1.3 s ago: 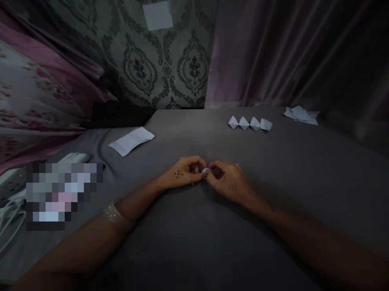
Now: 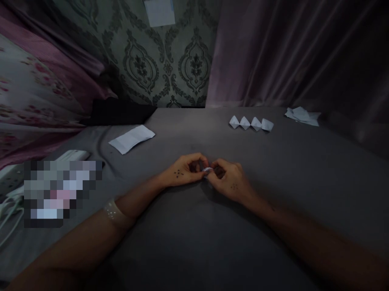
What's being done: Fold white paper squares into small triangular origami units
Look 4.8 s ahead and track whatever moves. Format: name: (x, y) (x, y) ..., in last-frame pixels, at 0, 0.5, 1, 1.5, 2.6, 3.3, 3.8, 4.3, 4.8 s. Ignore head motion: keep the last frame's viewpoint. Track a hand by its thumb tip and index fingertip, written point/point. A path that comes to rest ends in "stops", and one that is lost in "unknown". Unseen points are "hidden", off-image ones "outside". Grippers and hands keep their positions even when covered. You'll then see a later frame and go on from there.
small folded white paper: (207, 171) (206, 171) (208, 172) (207, 173) (209, 171) (208, 169) (209, 168) (206, 167) (207, 163)
left hand: (210, 173)/(207, 170) (209, 174)/(205, 173) (204, 172)/(203, 172) (203, 174)/(202, 172) (202, 179)/(207, 179) (203, 173)/(206, 174) (203, 173)/(206, 175) (204, 168)/(202, 169) (204, 161)/(199, 160)
right hand: (209, 171)/(210, 172) (209, 172)/(209, 173) (215, 168)/(214, 170) (217, 169)/(208, 170) (218, 175)/(215, 176) (216, 173)/(214, 175) (213, 178)/(207, 173) (211, 170)/(209, 174) (212, 164)/(211, 168)

